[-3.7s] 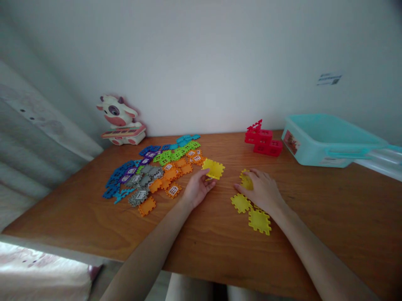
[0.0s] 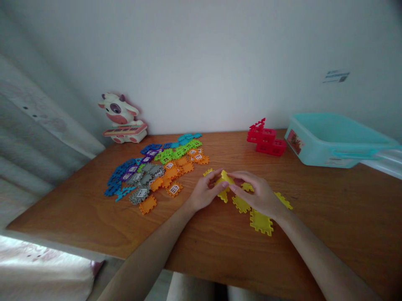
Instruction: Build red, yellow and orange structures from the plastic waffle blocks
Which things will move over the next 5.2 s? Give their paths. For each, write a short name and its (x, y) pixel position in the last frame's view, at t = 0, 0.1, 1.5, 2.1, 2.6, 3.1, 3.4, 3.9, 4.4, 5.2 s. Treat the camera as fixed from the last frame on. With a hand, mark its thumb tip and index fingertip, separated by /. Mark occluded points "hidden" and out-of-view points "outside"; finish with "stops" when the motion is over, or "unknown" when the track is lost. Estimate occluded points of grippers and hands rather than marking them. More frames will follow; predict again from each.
yellow waffle block box: (223, 185) (224, 185) (222, 182) (217, 179) (225, 182) (230, 177) (230, 180) (230, 182) (232, 183) (195, 160)
left hand: (228, 184)/(227, 171) (229, 186)/(226, 171) (222, 189)/(224, 167) (207, 165)/(220, 166) (215, 168)/(226, 174) (227, 195)/(224, 172) (227, 196)/(225, 177) (225, 195)/(225, 176) (225, 194)/(226, 172) (188, 159)/(198, 161)
right hand: (231, 185)/(227, 175) (231, 187)/(228, 176) (231, 192)/(224, 178) (224, 192)/(227, 167) (223, 192)/(228, 170) (231, 192)/(236, 169) (231, 193)/(234, 172) (230, 194)/(233, 177) (230, 194)/(232, 179) (233, 217)/(235, 197)

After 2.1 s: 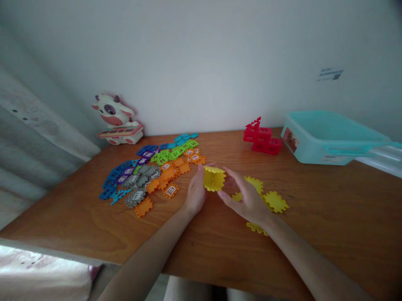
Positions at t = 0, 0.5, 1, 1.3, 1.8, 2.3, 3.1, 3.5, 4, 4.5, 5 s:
yellow waffle block box: (214, 179) (221, 182) (227, 177) (226, 180) (227, 182) (229, 182) (192, 161) (197, 164) (205, 167) (212, 171) (214, 173)
yellow waffle tile: (237, 198) (237, 198) (237, 198) (237, 198) (237, 198) (237, 198) (238, 200) (241, 200) (231, 196) (234, 181) (237, 177)
left hand: (203, 165)/(216, 166) (211, 168)/(223, 174) (224, 196)/(220, 172) (224, 196)/(222, 177) (222, 195)/(221, 176) (221, 195)/(222, 172) (184, 159)/(194, 161) (189, 160)/(198, 163) (204, 166)/(204, 164) (211, 172)/(211, 169) (219, 183)/(211, 164)
right hand: (220, 192)/(223, 167) (220, 193)/(225, 170) (228, 192)/(233, 168) (228, 193)/(231, 171) (227, 194)/(230, 177) (226, 194)/(229, 178) (230, 217)/(232, 196) (236, 214)/(237, 194) (229, 199)/(229, 194) (235, 182)/(230, 177) (234, 171)/(234, 167)

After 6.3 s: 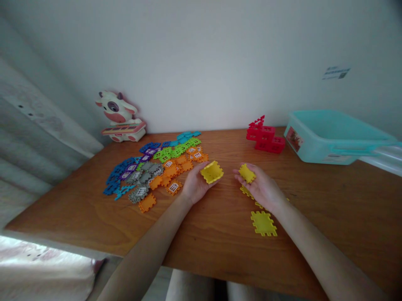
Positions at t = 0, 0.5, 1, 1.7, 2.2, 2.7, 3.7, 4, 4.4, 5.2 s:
yellow waffle block box: (212, 173) (215, 179) (217, 184) (220, 185) (219, 185) (218, 185) (223, 185) stops
yellow waffle tile: (247, 173) (233, 173) (228, 181) (230, 181) (227, 185) (226, 186) (225, 184) (225, 183) hidden hidden
left hand: (205, 164)/(210, 162) (213, 169)/(219, 169) (220, 177)/(224, 175) (221, 172)/(226, 176) (217, 172)/(222, 174) (217, 172)/(223, 174) (220, 170)/(223, 180) (219, 171)/(225, 178) (220, 182)/(223, 172) (221, 186)/(227, 174)
right hand: (245, 163)/(244, 165) (231, 177)/(232, 168) (227, 186)/(223, 178) (227, 187)/(226, 170) (226, 193)/(222, 175) (226, 194)/(220, 177) (223, 192)/(220, 175) (225, 189)/(226, 169) (229, 182)/(225, 170) (230, 182)/(228, 171)

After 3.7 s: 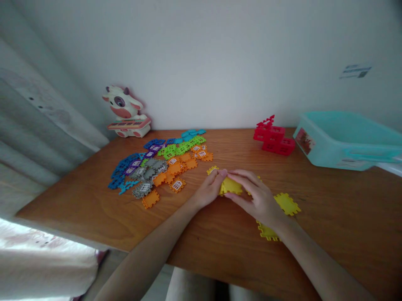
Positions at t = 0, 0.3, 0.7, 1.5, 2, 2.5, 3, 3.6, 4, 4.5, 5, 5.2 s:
yellow waffle block box: (229, 186) (230, 184) (229, 185) (230, 185) (231, 179) (235, 179) (221, 168) (224, 171) (226, 173) (231, 175) (231, 165) (231, 165)
left hand: (226, 171)/(228, 181) (225, 172)/(230, 179) (226, 183)/(230, 173) (228, 187)/(234, 175) (230, 173)/(231, 172) (236, 187)/(231, 171) (218, 166)/(220, 166) (228, 181)/(219, 165) (232, 180)/(225, 168) (230, 185)/(225, 171) (228, 187)/(228, 167) (236, 201)/(246, 189)
right hand: (229, 194)/(227, 176) (231, 190)/(233, 170) (236, 183)/(232, 171) (237, 184)/(235, 172) (237, 179)/(236, 166) (240, 179)/(238, 167) (243, 174)/(242, 172) (239, 184)/(241, 175) (232, 188)/(235, 168) (238, 185)/(243, 178) (257, 181)/(261, 180) (251, 189)/(256, 181)

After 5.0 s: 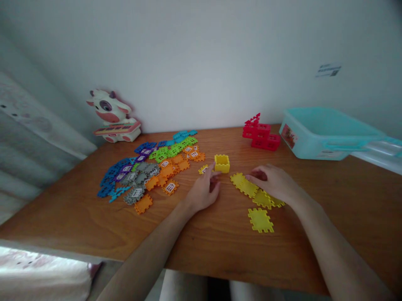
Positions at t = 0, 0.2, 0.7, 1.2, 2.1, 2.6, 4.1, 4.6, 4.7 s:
yellow waffle tile, box base: (239, 181) (239, 181) (227, 188) (221, 185) (233, 191) (231, 191) (232, 198) (235, 197) (235, 197)
yellow waffle tile: (249, 189) (249, 190) (237, 187) (241, 172) (236, 178) (235, 179) (226, 188) stops
yellow waffle tile: (263, 199) (263, 199) hidden hidden hidden hidden (247, 178) (240, 183) (241, 184)
left hand: (220, 185)/(220, 165) (228, 197)/(238, 185) (231, 200)/(237, 182) (228, 193)/(226, 182) (233, 202)/(236, 195) (233, 202)/(235, 197) (229, 210)/(234, 176) (237, 210)/(235, 179) (238, 211)/(236, 179)
right hand: (247, 176)/(252, 176) (242, 185)/(247, 176) (228, 190)/(228, 185) (238, 173)/(239, 176) (235, 178)/(236, 181) (235, 179)/(236, 182) (241, 180)/(245, 182) (238, 183)/(235, 186) (237, 184)/(235, 187)

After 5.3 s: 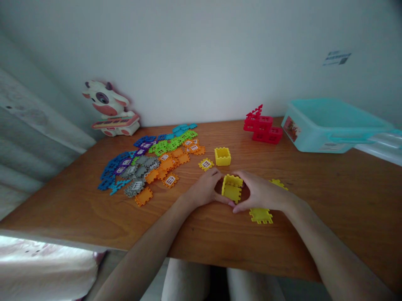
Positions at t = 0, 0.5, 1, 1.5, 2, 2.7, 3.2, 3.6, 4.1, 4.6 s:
yellow waffle tile, box base: (232, 191) (227, 190) (228, 188) (225, 179) (226, 180) (229, 183) (229, 187) stops
yellow waffle tile: (224, 185) (219, 184) (219, 184) (218, 177) (219, 177) (223, 182) (228, 191) stops
yellow waffle tile: (234, 181) (228, 179) (226, 178) (224, 171) (224, 170) (225, 173) (224, 179) (223, 178) (223, 179) (221, 181)
yellow waffle tile: (279, 186) (279, 186) (279, 186) (279, 186) (274, 187) (253, 172) (236, 173) (234, 177) (234, 178) (230, 180)
left hand: (235, 208)/(225, 186) (224, 202)/(220, 186) (225, 200)/(224, 184) (225, 191)/(224, 176) (228, 191)/(221, 171) (231, 196)/(225, 168) (231, 200)/(231, 172) (232, 201)/(232, 174) (231, 201)/(231, 177) (231, 204)/(226, 180)
right hand: (234, 209)/(231, 182) (232, 199)/(230, 183) (232, 196)/(226, 173) (230, 189)/(226, 169) (266, 193)/(269, 177) (246, 176)/(248, 174) (234, 173)/(231, 173) (233, 176)/(228, 175) (234, 178)/(228, 175) (230, 189)/(225, 175)

